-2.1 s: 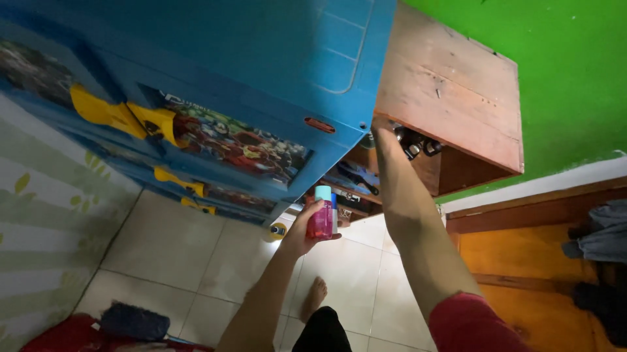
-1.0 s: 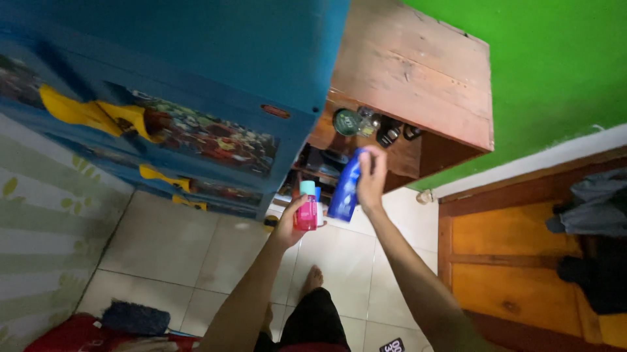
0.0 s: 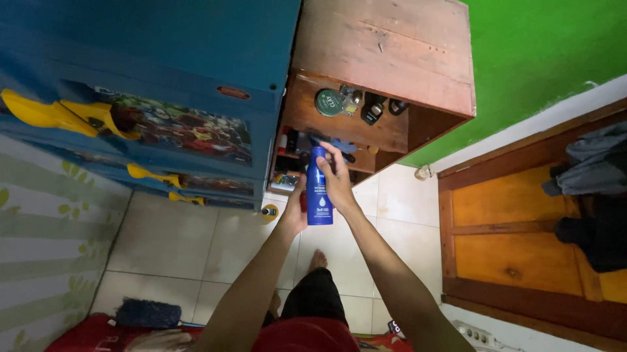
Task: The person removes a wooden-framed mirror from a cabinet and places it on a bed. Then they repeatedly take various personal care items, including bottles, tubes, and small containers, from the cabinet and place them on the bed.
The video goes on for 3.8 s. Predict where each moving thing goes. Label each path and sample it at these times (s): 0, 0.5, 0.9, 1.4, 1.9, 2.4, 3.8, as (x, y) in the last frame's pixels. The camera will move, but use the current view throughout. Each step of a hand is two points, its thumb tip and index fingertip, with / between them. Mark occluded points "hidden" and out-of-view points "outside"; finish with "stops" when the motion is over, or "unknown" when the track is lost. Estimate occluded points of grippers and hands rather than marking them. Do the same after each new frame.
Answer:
pink bottle with mint cap: (304, 201) (313, 194) (321, 188) (320, 187) (309, 180) (308, 177) (319, 211)
blue Nivea lotion bottle: (319, 188) (309, 192) (302, 191) (302, 190) (290, 186) (289, 182) (290, 205)
left hand: (301, 176)/(321, 178) (308, 184)/(317, 181) (300, 183)/(309, 176) (296, 178)/(316, 172) (285, 176)/(310, 169) (286, 173)/(305, 169) (278, 191)/(306, 186)
right hand: (319, 159)/(320, 144) (310, 164)/(315, 149) (317, 169)/(320, 151) (313, 168)/(320, 154) (320, 105)/(329, 89) (320, 80)/(326, 68) (290, 181)/(295, 172)

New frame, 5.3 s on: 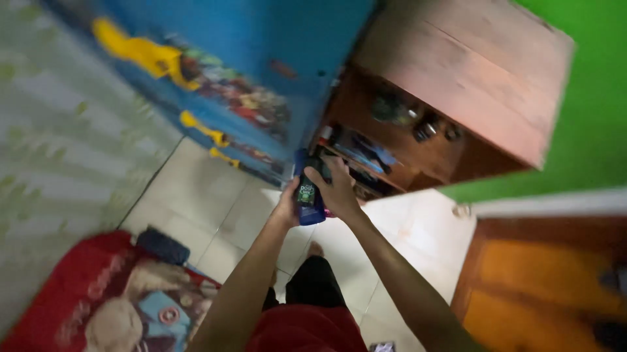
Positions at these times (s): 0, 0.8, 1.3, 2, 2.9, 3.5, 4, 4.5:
pink bottle with mint cap: (328, 212) (175, 281) hidden hidden outside stops
blue Nivea lotion bottle: (305, 194) (151, 306) outside outside outside outside outside outside
black bottle with green label: (309, 186) (129, 307) outside outside outside outside outside (3, 263)
left hand: (294, 175)/(321, 178) outside outside outside outside outside outside outside
right hand: (307, 172)/(318, 158) outside outside outside outside outside outside outside

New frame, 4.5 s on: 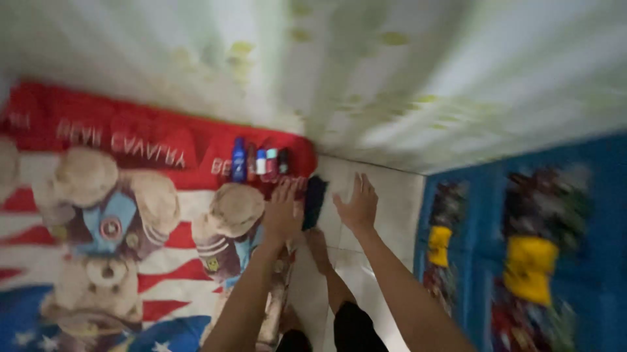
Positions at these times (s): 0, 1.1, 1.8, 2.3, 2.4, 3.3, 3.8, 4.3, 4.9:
left hand: (304, 213)/(294, 184) outside outside outside outside outside outside outside outside
right hand: (335, 195)/(358, 173) outside outside outside outside outside outside outside outside

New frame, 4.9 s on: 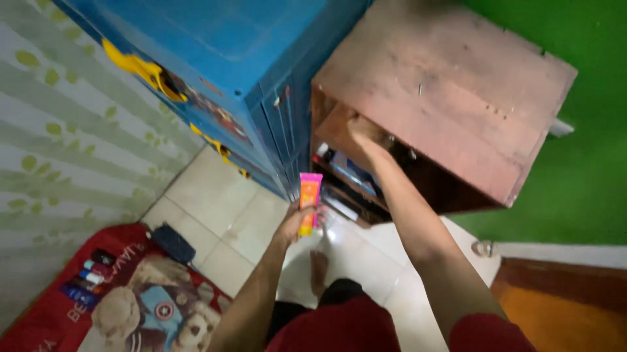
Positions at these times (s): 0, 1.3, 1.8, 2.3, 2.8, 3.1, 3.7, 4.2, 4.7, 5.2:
pink tube: (312, 192) (321, 170) (338, 145) (332, 147) (332, 161) (323, 159) (326, 157) (325, 148) stops
orange tube with yellow cap: (308, 206) (314, 182) (331, 156) (329, 164) (323, 176) (316, 178) (318, 180) (317, 166) (317, 162) (314, 162)
orange tube with yellow cap: hidden hidden hidden (351, 169) (339, 180) (336, 178) (330, 202) (328, 168) (324, 156) (320, 155)
small pink container with lime cap: hidden hidden hidden (365, 177) (350, 192) (353, 188) (333, 183) (333, 174) (330, 171) (327, 172)
left hand: (318, 207)/(319, 200) (324, 182)/(326, 177) (344, 156)/(341, 152) (339, 159)/(339, 156) (338, 178)/(340, 171) (338, 185)/(335, 174) (321, 169)/(337, 177) (332, 168)/(332, 164) (331, 166)/(331, 161) (327, 168)/(327, 162)
right hand: (356, 115)/(358, 109) (393, 88)/(398, 83) (393, 103)/(397, 99) (369, 167)/(364, 164) (349, 183)/(342, 177) (354, 178)/(351, 161) (336, 172)/(330, 167) (364, 117)/(369, 112) (384, 86)/(396, 83) (381, 85)/(397, 81)

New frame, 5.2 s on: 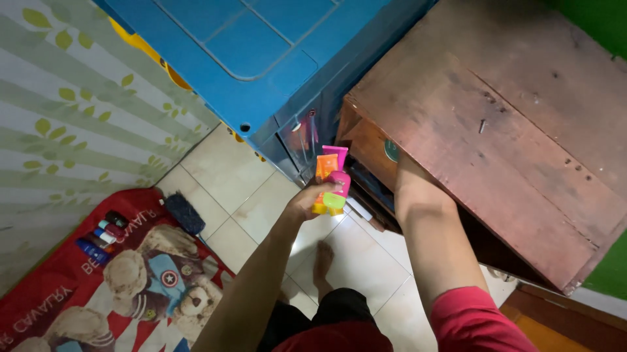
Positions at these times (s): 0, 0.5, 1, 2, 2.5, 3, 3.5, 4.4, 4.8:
pink tube: (337, 156) (342, 158) (353, 169) (159, 287) outside outside outside outside outside
orange tube with yellow cap: (323, 176) (329, 176) (340, 186) (178, 290) outside outside outside outside outside
orange tube with yellow cap: (332, 168) (337, 167) (347, 186) (139, 327) outside outside outside outside outside
small pink container with lime cap: (337, 190) (341, 189) (354, 200) (196, 298) outside outside outside outside outside
round green clay tin: (393, 151) (393, 151) (346, 189) (234, 280) outside outside outside outside outside
left hand: (337, 187)/(338, 176) (341, 187)/(345, 181) (353, 193)/(356, 184) (204, 285)/(210, 268) outside outside outside outside outside
right hand: (418, 90)/(440, 87) (412, 96)/(440, 93) (383, 143)/(415, 128) (215, 269)/(232, 260) outside outside outside outside (1, 322)/(11, 308)

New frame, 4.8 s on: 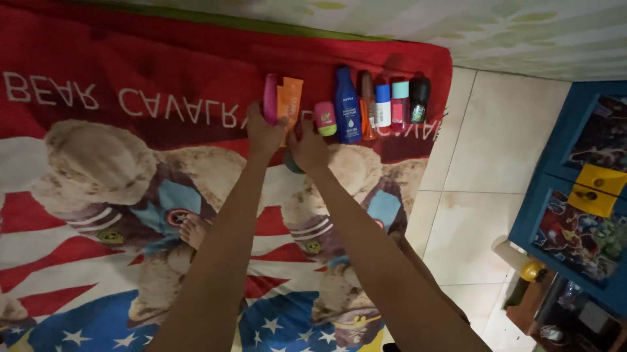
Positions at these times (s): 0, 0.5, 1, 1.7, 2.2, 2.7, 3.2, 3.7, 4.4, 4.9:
pink tube: (270, 100) (252, 98) (258, 99) (271, 122) (271, 122) (271, 122) hidden hidden hidden hidden
orange tube with yellow cap: (281, 108) (278, 108) (288, 119) (288, 119) (288, 119) (288, 119) hidden hidden hidden hidden
orange tube with yellow cap: (292, 106) (302, 106) (306, 105) (315, 102) (315, 102) (315, 102) hidden hidden hidden hidden
round green clay tin: (295, 160) (295, 160) (295, 160) (245, 117) (222, 135) (222, 135) hidden hidden hidden hidden
left hand: (283, 116)/(265, 105) (281, 120)/(242, 100) (262, 110)/(253, 99) (240, 127)/(230, 111) (239, 144)/(215, 135) (420, 254)/(407, 227) outside outside outside outside
right hand: (290, 132)/(305, 123) (294, 133)/(312, 134) (291, 136)/(287, 134) (300, 117)/(310, 101) (350, 125)/(375, 100) (529, 312)/(567, 286) outside outside outside outside

